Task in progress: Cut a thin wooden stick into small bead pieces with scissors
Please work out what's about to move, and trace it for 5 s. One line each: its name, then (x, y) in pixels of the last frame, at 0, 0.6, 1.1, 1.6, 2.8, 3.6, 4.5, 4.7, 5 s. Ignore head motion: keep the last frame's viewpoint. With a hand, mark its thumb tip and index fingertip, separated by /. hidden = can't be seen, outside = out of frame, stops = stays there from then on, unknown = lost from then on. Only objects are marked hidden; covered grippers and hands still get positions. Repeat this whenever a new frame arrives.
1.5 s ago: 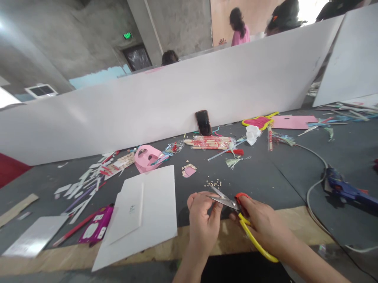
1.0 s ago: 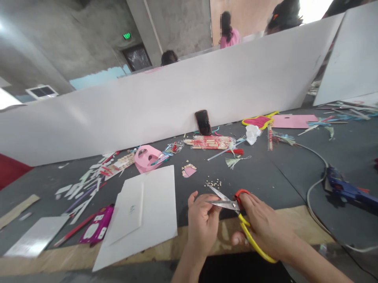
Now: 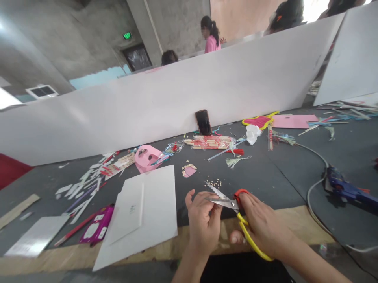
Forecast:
left hand: (216, 201)/(225, 205) (222, 201)/(227, 215) (215, 199)/(222, 202) (219, 201)/(225, 207) (218, 201)/(224, 212) (218, 200)/(225, 206) (216, 196)/(220, 198) (216, 196)/(222, 202) (221, 200)/(228, 213)
right hand: (243, 221)/(236, 205) (232, 216)/(236, 211) (240, 218)/(235, 207) (233, 218)/(234, 207) (237, 221)/(234, 207) (234, 215)/(238, 212) (233, 212)/(234, 204) (241, 215)/(236, 204) (237, 221)/(235, 205)

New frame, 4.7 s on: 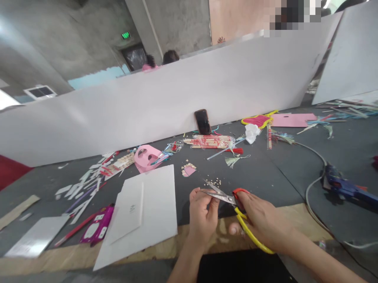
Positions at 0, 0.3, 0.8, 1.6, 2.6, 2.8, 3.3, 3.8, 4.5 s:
left hand: (215, 195)/(222, 200) (221, 199)/(228, 211) (219, 195)/(224, 200) (217, 197)/(224, 202) (221, 203)/(226, 214) (219, 199)/(224, 202) (215, 194)/(220, 200) (218, 196)/(222, 203) (217, 196)/(223, 202)
right hand: (241, 214)/(235, 203) (237, 219)/(235, 204) (231, 211)/(234, 208) (234, 216)/(233, 206) (235, 221)/(233, 207) (235, 213)/(235, 206) (228, 211)/(233, 209) (236, 219)/(231, 200) (232, 213)/(234, 206)

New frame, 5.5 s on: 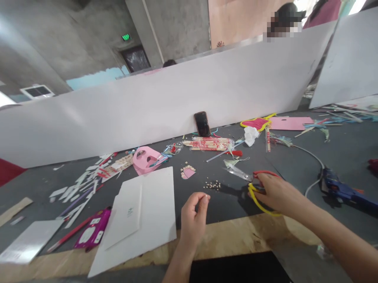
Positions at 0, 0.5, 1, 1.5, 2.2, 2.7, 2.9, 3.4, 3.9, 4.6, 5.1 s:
scissors with red and yellow handles: (253, 183) (266, 181) stops
thin wooden stick: (207, 198) (209, 206) hidden hidden hidden (214, 211) (218, 214) (225, 211) stops
left hand: (206, 196)/(209, 199) (207, 206)/(211, 208) (208, 206)/(212, 211) (207, 206)/(212, 212) (207, 207)/(213, 211) (211, 209)/(215, 213) (213, 211)/(217, 217) (194, 187)/(200, 181) (185, 160)/(183, 158) (188, 161)/(190, 164) (192, 167)/(195, 171)
right hand: (253, 189)/(255, 182) (269, 180)/(272, 176) (228, 156)/(229, 151) unknown

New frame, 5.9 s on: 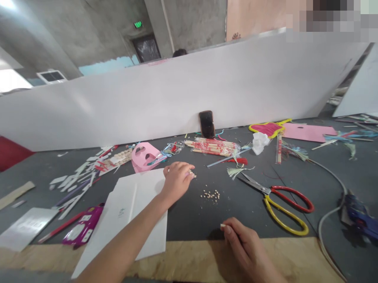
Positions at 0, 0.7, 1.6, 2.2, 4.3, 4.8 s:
left hand: (191, 174)/(196, 171) (222, 225)/(225, 228) (215, 221)/(222, 224) (213, 224)/(217, 228) unknown
right hand: (224, 225)/(224, 238) (227, 226)/(235, 244) (230, 226)/(224, 216) (228, 223)/(220, 217) (318, 121)/(320, 121) (320, 118)/(324, 117)

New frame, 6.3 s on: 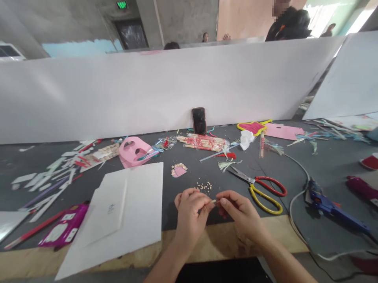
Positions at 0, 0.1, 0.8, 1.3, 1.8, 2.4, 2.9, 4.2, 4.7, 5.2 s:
scissors with red and yellow handles: (256, 185) (256, 185) (256, 185) (256, 184) (267, 193) (231, 229) (231, 231) (232, 236) (234, 240) (232, 236)
thin wooden stick: (214, 201) (213, 203) (197, 212) (200, 216) (199, 213) (203, 210) (202, 214) hidden hidden hidden
left hand: (211, 202)/(213, 205) (210, 203)/(213, 206) (193, 212)/(197, 214) (194, 216)/(198, 220) (194, 214)/(198, 216) (202, 209)/(205, 210) (205, 214)/(209, 216) (207, 215)/(212, 220) (211, 219)/(214, 225) (208, 216)/(211, 221)
right hand: (220, 198)/(216, 199) (219, 199)/(216, 203) (245, 193)/(251, 206) (258, 190)/(255, 180) (261, 201)/(261, 182) (235, 245)/(226, 217) (229, 250)/(223, 217) (227, 254)/(224, 216) (229, 249)/(223, 219) (230, 243)/(223, 219)

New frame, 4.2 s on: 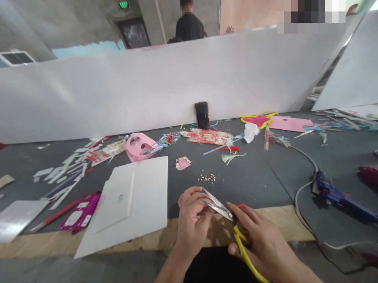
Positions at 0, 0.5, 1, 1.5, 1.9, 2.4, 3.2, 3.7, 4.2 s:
left hand: (211, 202)/(215, 207) (215, 205)/(218, 212) (212, 204)/(215, 208) (214, 206)/(219, 211) (215, 206)/(219, 211) (215, 207)/(220, 212) (215, 206)/(221, 212) (217, 209)/(221, 214) (216, 210)/(222, 217)
right hand: (231, 239)/(228, 204) (233, 234)/(227, 207) (234, 229)/(227, 207) (230, 236)/(228, 206) (234, 230)/(228, 209) (227, 246)/(227, 206) (232, 232)/(227, 207) (235, 227)/(240, 222) (229, 241)/(239, 222)

